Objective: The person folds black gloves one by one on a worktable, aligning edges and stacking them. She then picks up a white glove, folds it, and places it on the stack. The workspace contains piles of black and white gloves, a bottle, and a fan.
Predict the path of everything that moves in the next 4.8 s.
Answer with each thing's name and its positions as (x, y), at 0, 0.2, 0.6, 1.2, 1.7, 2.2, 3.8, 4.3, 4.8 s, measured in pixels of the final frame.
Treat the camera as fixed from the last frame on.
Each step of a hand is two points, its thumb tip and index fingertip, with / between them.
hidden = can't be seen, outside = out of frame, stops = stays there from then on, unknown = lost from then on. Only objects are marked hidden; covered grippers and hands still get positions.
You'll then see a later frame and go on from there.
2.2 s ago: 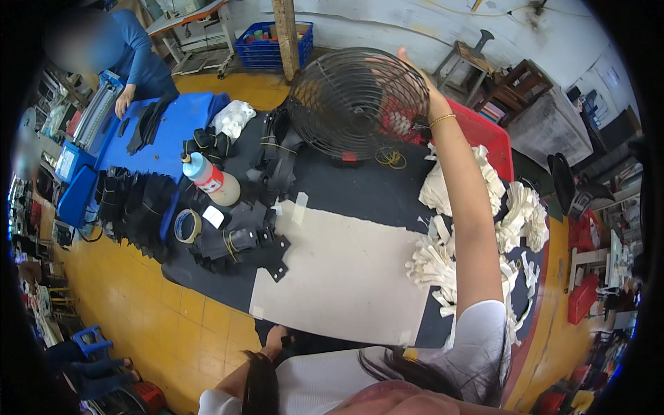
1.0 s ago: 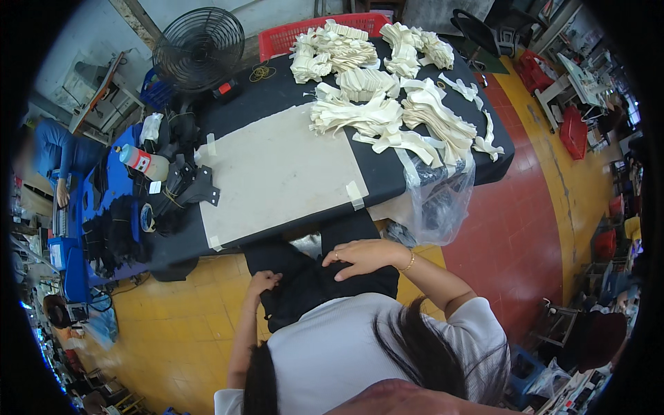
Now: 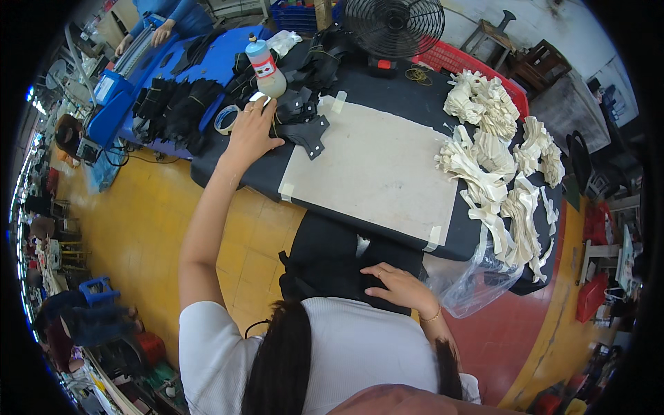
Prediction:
small banded black bundle with white label: (259, 100) (259, 100) (259, 100) (261, 100) (242, 102) (252, 120) (236, 100) stops
left hand: (278, 139)/(273, 98) (276, 146)/(283, 99) (283, 144)/(292, 111) (274, 101)/(252, 90) (240, 116)/(227, 94) (237, 133)/(254, 99) (297, 148)/(287, 111) (285, 155)/(274, 113) (288, 160)/(279, 116)
right hand: (367, 291)/(365, 271) (361, 291)/(360, 270) (355, 285)/(352, 264) (343, 278)/(339, 258) (342, 271)/(337, 251) (351, 270)/(346, 250) (564, 395)/(560, 385) unknown

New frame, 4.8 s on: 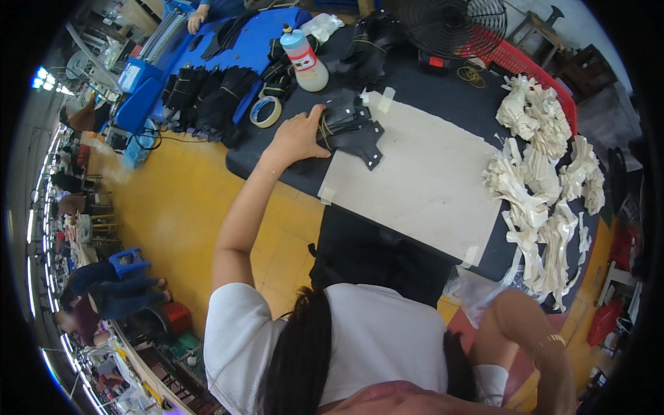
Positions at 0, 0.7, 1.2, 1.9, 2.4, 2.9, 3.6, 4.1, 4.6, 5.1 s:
large stack of black cut pieces: (343, 139) (339, 154) (338, 127) (340, 160) (357, 142) (369, 135) (383, 148) (403, 170) (406, 130) (376, 161)
banded bundle of black strips: (332, 123) (341, 141) (315, 144) (316, 154) (331, 134) (340, 130) (359, 159) (373, 176) (385, 161) (422, 124)
yellow rubber band: (323, 133) (342, 146) (319, 159) (327, 175) (361, 213) (424, 145) (474, 87) (472, 80) (472, 80) hidden
left hand: (330, 159)/(320, 110) (338, 135)/(320, 136) (314, 136)/(323, 140) (298, 155)/(344, 141) (312, 135)/(348, 128) (316, 126)/(355, 115) (348, 158)/(378, 149) (370, 170)/(388, 160) (361, 140)/(393, 143) (375, 169)/(377, 150)

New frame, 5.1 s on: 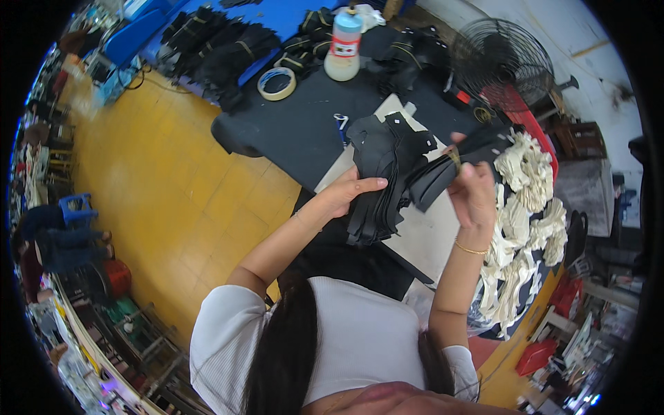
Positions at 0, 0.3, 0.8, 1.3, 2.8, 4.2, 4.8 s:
large stack of black cut pieces: (382, 171) (313, 179) (260, 198) (280, 201) (401, 184) (418, 154) (417, 155)
banded bundle of black strips: (453, 161) (383, 92) (282, 113) (290, 99) stops
blue thread snips: (342, 128) (342, 128) (342, 128) (316, 92) hidden hidden hidden
left hand: (384, 182)/(383, 160) (313, 192)/(313, 170) (256, 217)/(258, 193) (278, 223)/(284, 195) (392, 205)/(396, 178) (410, 195)/(425, 169) (404, 194)/(419, 174)
right hand: (460, 163)/(453, 136) (379, 109)/(387, 79) (289, 130)/(293, 99) (317, 103)/(320, 88) (427, 192)/(433, 177) (435, 190)/(432, 186) (440, 185)/(438, 182)

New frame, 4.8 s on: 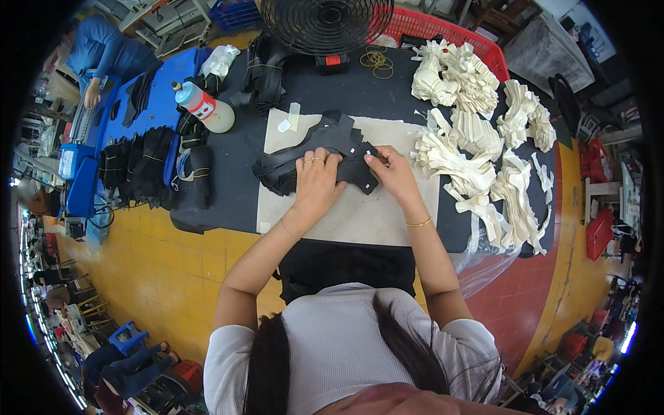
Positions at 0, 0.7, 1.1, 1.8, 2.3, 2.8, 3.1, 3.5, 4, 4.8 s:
large stack of black cut pieces: (322, 145) (320, 141) (311, 152) (306, 158) (306, 158) (306, 158) (306, 158) (306, 158) (317, 151) (315, 155)
black cut piece: (359, 176) (355, 179) (348, 187) (325, 201) (346, 209) (345, 221) (374, 222) (392, 176) (388, 165) (388, 165)
black cut piece: hidden hidden hidden (306, 199) (316, 209) (308, 216) (271, 220) (236, 170) (230, 165) (230, 165)
left hand: (340, 183)/(339, 159) (331, 178)/(337, 155) (323, 190)/(334, 166) (329, 212)/(339, 224) (340, 213)/(348, 212) (319, 211)/(343, 194) (243, 195)/(264, 176) (236, 139)/(239, 137) (319, 168)/(305, 130) (320, 144)/(306, 118)
right hand: (366, 154)/(366, 152) (357, 145)/(360, 140) (342, 148)/(351, 138) (345, 211)/(336, 161) (349, 211)/(352, 199) (352, 218)/(358, 217) (388, 210)/(399, 213) (397, 147)/(408, 137) (360, 178)/(361, 161) (337, 196)/(334, 173)

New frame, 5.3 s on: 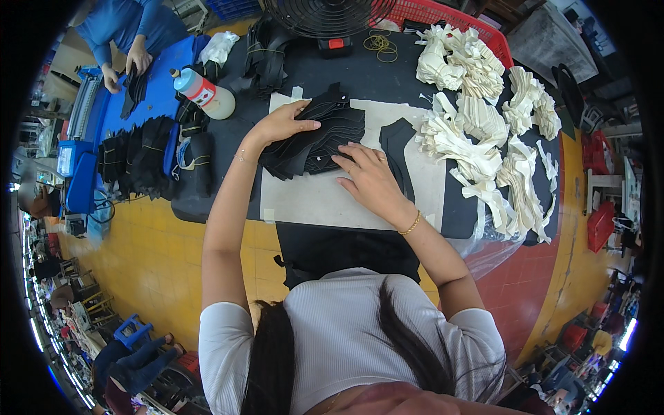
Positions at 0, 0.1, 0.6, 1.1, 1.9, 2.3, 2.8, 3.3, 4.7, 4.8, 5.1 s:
handful of black cut pieces: (320, 107) (320, 107) (311, 89) (270, 133) (370, 198) (371, 203) (349, 194) (319, 190) (336, 201) (335, 202) (337, 196)
black cut piece: hidden hidden hidden hidden hidden (377, 217) (363, 215) (411, 179) (391, 148) stops
left hand: (320, 127)/(312, 105) (319, 126)/(311, 106) (298, 109)/(297, 90) (283, 137)/(281, 153) (366, 209)/(379, 233) (366, 210)/(379, 235) (336, 196)/(365, 219) (329, 200)/(336, 202) (320, 198)/(359, 210) (320, 197)/(359, 210) (323, 189)/(359, 198)
right hand: (342, 180)/(338, 158) (342, 181)/(338, 159) (325, 162)/(327, 130) (326, 154)/(327, 123) (388, 217)/(397, 201) (388, 222)/(397, 210) (377, 212)/(385, 204) (420, 160)/(420, 151) (349, 199)/(357, 185) (350, 199)/(358, 185) (359, 200)/(367, 189)

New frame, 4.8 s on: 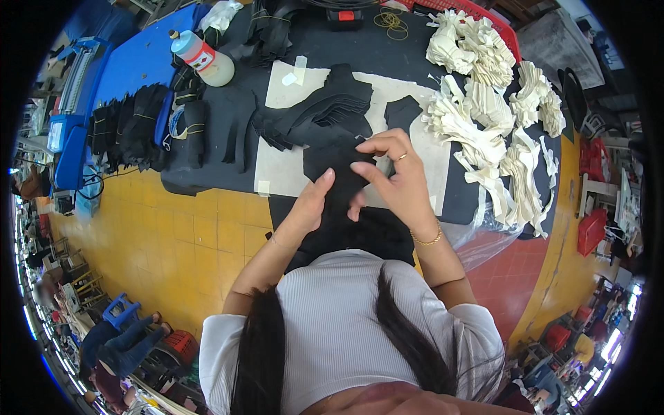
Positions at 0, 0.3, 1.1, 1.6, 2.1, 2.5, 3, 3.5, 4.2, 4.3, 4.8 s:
handful of black cut pieces: (337, 171) (338, 165) (344, 174) (348, 171) (348, 168) (338, 169) (327, 157) (357, 154) (282, 155) (282, 155) (295, 155)
black cut piece: hidden hidden hidden hidden (364, 174) (366, 177) (433, 166) (414, 169) (422, 159) (405, 139) (402, 133)
left hand: (321, 166)/(360, 182) (324, 158)/(361, 170) (330, 161)/(360, 160) (346, 165)/(362, 159) (336, 153)/(356, 151) (316, 138)/(352, 137) (313, 137)/(338, 141) (357, 149)/(376, 152) (274, 161)/(304, 157) (276, 161)/(308, 159) (280, 154)/(316, 151)
right hand: (353, 169)/(363, 155) (362, 171)/(371, 160) (371, 175)/(369, 158) (378, 165)/(374, 153) (381, 178)/(383, 173) (390, 165)/(392, 160) (466, 141)/(462, 132) (426, 142)/(421, 137) (440, 131)/(437, 126) (420, 104)/(419, 102) (417, 154)/(425, 157)

